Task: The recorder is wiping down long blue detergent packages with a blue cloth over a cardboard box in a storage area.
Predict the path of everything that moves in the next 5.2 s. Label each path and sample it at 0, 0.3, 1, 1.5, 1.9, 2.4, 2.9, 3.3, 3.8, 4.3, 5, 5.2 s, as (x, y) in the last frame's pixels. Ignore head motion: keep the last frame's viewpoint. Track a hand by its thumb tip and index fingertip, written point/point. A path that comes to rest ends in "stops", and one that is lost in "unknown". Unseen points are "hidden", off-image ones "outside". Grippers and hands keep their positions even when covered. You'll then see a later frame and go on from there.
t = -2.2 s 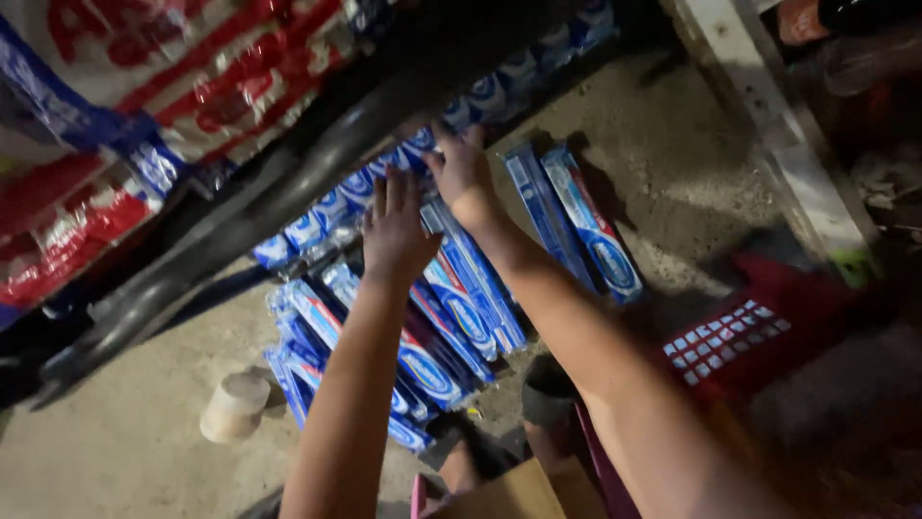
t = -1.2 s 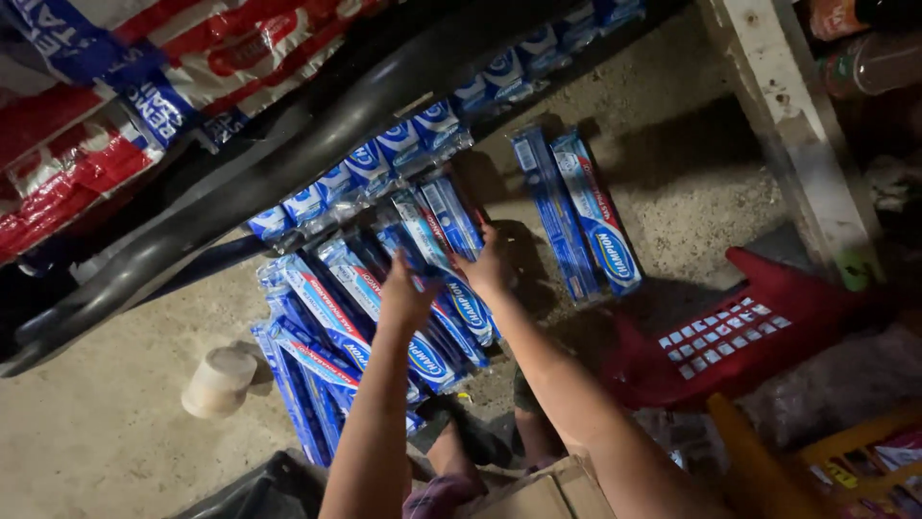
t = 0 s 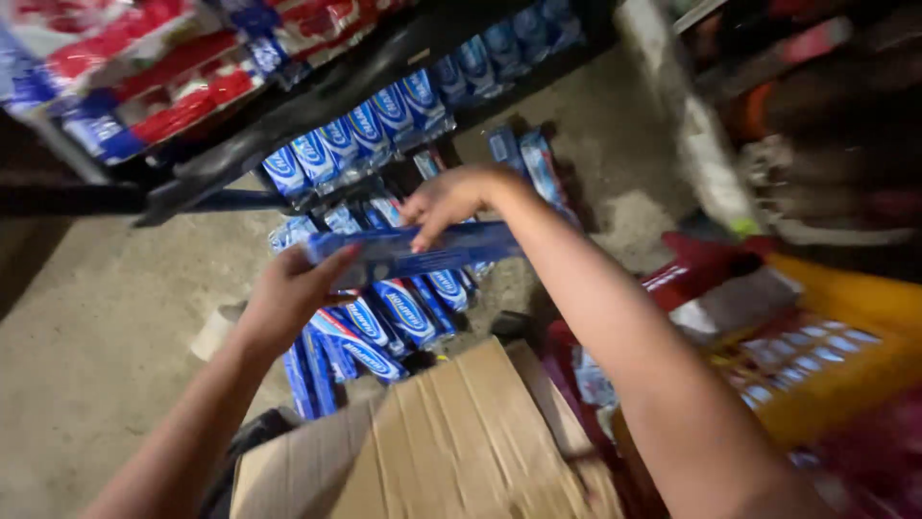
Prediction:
long blue Champion detergent bar package: (418, 251) (169, 384) outside outside outside outside outside outside outside outside outside outside
blue cloth: hidden outside (470, 495) outside outside (498, 512) outside (482, 493) outside outside (514, 459) outside
left hand: (349, 254)/(355, 261) (117, 379)/(147, 349) outside outside outside outside outside outside outside outside outside outside
right hand: (419, 258)/(409, 247) (341, 339)/(312, 262) outside outside outside outside/(433, 500) outside (426, 513)/(439, 492) outside outside (449, 465)/(459, 446) outside

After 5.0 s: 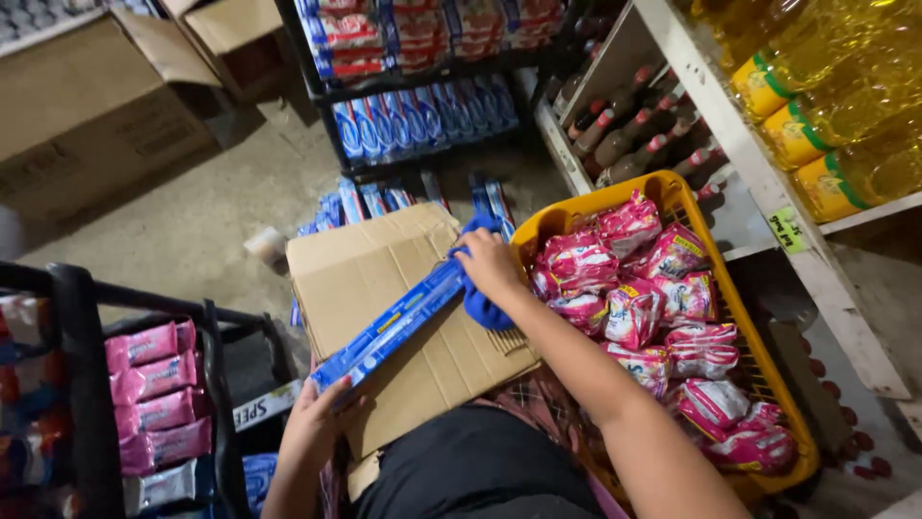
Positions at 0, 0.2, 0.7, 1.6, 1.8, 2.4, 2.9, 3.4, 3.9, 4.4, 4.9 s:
long blue Champion detergent bar package: (399, 320) (401, 328) (404, 330) (421, 334) (414, 337) (425, 330) (411, 337) (401, 343) (410, 336) (422, 328) (412, 329)
blue cloth: (484, 277) (441, 274) (455, 297) (441, 324) (490, 285) (397, 351) (460, 313) (435, 321) (446, 323) (404, 347) (478, 280)
left hand: (344, 379)/(344, 363) (354, 379)/(351, 353) (360, 384)/(352, 358) (369, 411)/(337, 375) (364, 408)/(309, 372) (364, 410)/(302, 374) (343, 407)/(324, 374) (332, 404)/(320, 381) (336, 395)/(342, 397) (331, 403)/(336, 410) (323, 399)/(332, 405)
right hand: (452, 255)/(460, 247) (415, 270)/(416, 259) (428, 294)/(434, 280) (407, 354)/(406, 339) (459, 287)/(465, 277) (364, 388)/(360, 369) (418, 317)/(422, 303) (403, 337)/(406, 313) (415, 325)/(418, 287) (396, 358)/(375, 340) (470, 265)/(472, 255)

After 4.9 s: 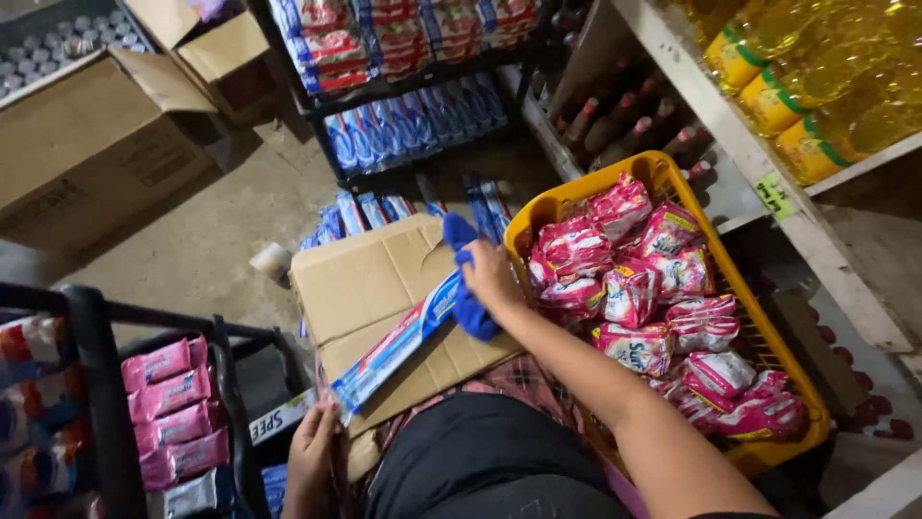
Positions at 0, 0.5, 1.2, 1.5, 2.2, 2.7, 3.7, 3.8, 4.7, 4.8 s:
long blue Champion detergent bar package: (411, 332) (418, 319) (385, 348) (366, 357) (372, 363) (391, 349) (398, 333) (392, 351) (389, 343) (389, 337)
blue cloth: (471, 277) (366, 363) (467, 307) (472, 300) (459, 300) (407, 332) (386, 359) (406, 331) (438, 317) (453, 294)
left hand: (330, 408)/(340, 413) (335, 406)/(335, 401) (305, 403)/(314, 420) (265, 418)/(278, 431) (301, 442)/(308, 449) (336, 434)/(344, 440) (346, 434)/(346, 430) (342, 433)/(345, 435) (325, 421)/(321, 408) (323, 424)/(318, 410)
right hand: (461, 263)/(463, 253) (356, 416)/(330, 382) (458, 325)/(428, 289) (467, 316)/(440, 282) (444, 270)/(438, 263) (377, 335)/(376, 324) (362, 395)/(351, 376) (376, 345)/(374, 332) (407, 289)/(409, 286) (429, 262)/(431, 258)

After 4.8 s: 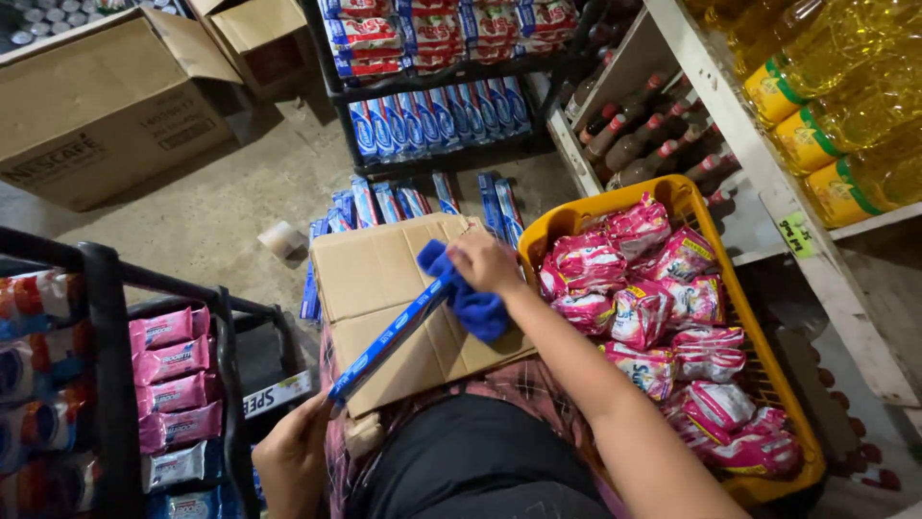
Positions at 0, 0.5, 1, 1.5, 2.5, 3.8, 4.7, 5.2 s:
long blue Champion detergent bar package: (399, 327) (417, 310) (403, 325) (413, 306) (370, 324) (398, 323) (424, 286) (407, 293)
blue cloth: (465, 291) (392, 356) (469, 290) (396, 332) (434, 293) (444, 304) (434, 315) (418, 333)
left hand: (325, 407)/(321, 393) (337, 409)/(332, 393) (336, 416)/(343, 401) (358, 417)/(362, 408) (320, 413)/(322, 402) (377, 388)/(354, 353) (406, 349)/(365, 297) (386, 374)/(349, 322)
right hand: (446, 256)/(447, 253) (351, 381)/(353, 363) (443, 277)/(447, 263) (374, 370)/(352, 355) (401, 292)/(389, 283) (411, 288)/(405, 276) (392, 314)/(389, 300) (375, 329)/(371, 318)

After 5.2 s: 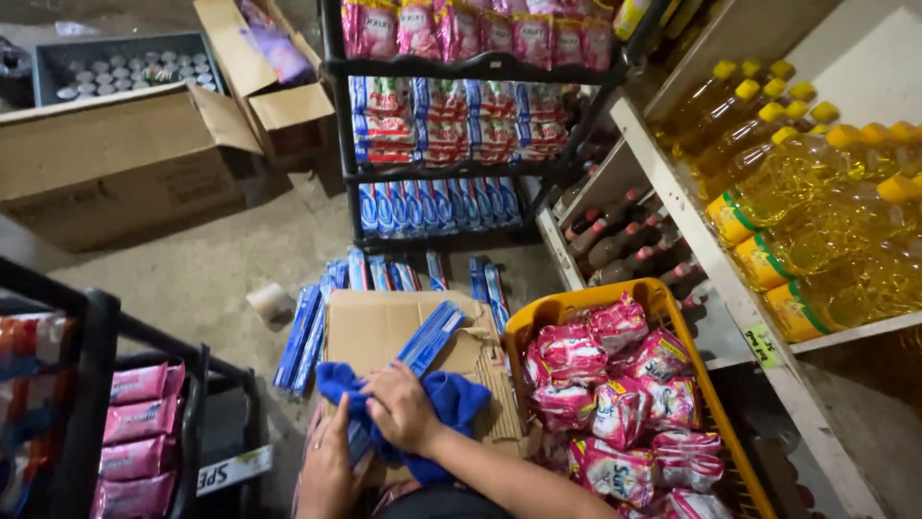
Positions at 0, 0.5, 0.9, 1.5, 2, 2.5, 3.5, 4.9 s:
blue cloth: (411, 411) (453, 362) (408, 402) (420, 390) (429, 369) (453, 354) (446, 363) (425, 390)
left hand: (372, 452)/(343, 394) (370, 443)/(343, 397) (368, 442)/(355, 411) (363, 434)/(364, 407) (367, 444)/(375, 426) (367, 441)/(375, 426) (365, 442)/(371, 427) (350, 460)/(355, 444)
right hand: (369, 404)/(365, 391) (408, 344)/(411, 330) (379, 414)/(370, 376) (391, 399)/(371, 382) (400, 375)/(396, 362) (418, 346)/(413, 331) (404, 349)/(391, 344) (375, 401)/(367, 390)

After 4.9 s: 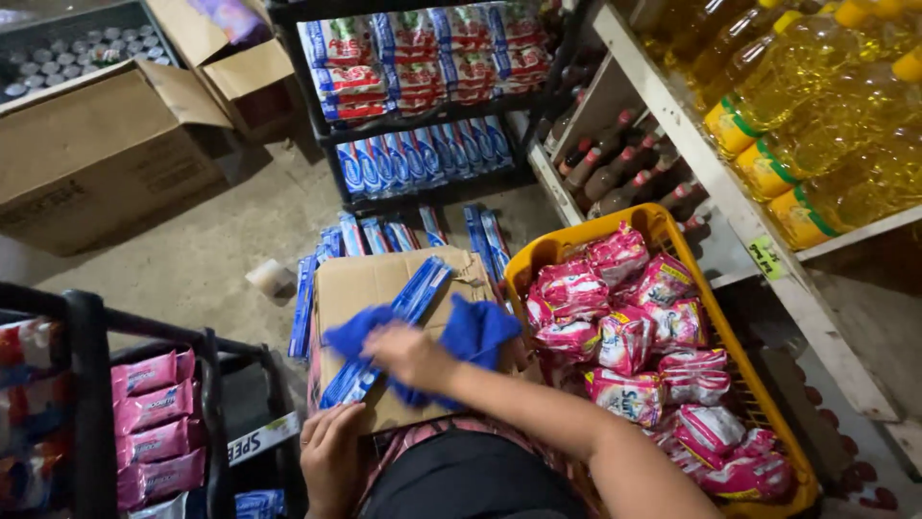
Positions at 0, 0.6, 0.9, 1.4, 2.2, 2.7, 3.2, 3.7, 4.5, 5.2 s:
long blue Champion detergent bar package: (386, 329) (382, 339) (387, 332) (387, 331) (392, 330) (381, 325) (378, 255) (430, 201) (435, 207) (475, 156)
blue cloth: (428, 346) (454, 302) (463, 291) (470, 294) (423, 347) (440, 365) (444, 374) (444, 374) hidden hidden
left hand: (357, 420)/(359, 405) (353, 417)/(357, 416) (354, 418)/(358, 418) (351, 412)/(345, 396) (352, 403)/(334, 378) (320, 365)/(312, 359) (321, 239)/(326, 236) (403, 266)/(411, 247) (441, 210)/(432, 223) (456, 174)/(461, 154)
right hand: (376, 362)/(367, 353) (424, 283)/(419, 281) (441, 260)/(438, 256) (452, 266)/(452, 259) (395, 351)/(377, 344) (408, 367)/(391, 343) (407, 276)/(397, 249) (436, 227)/(424, 213) (449, 217)/(448, 230) (476, 159)/(484, 151)

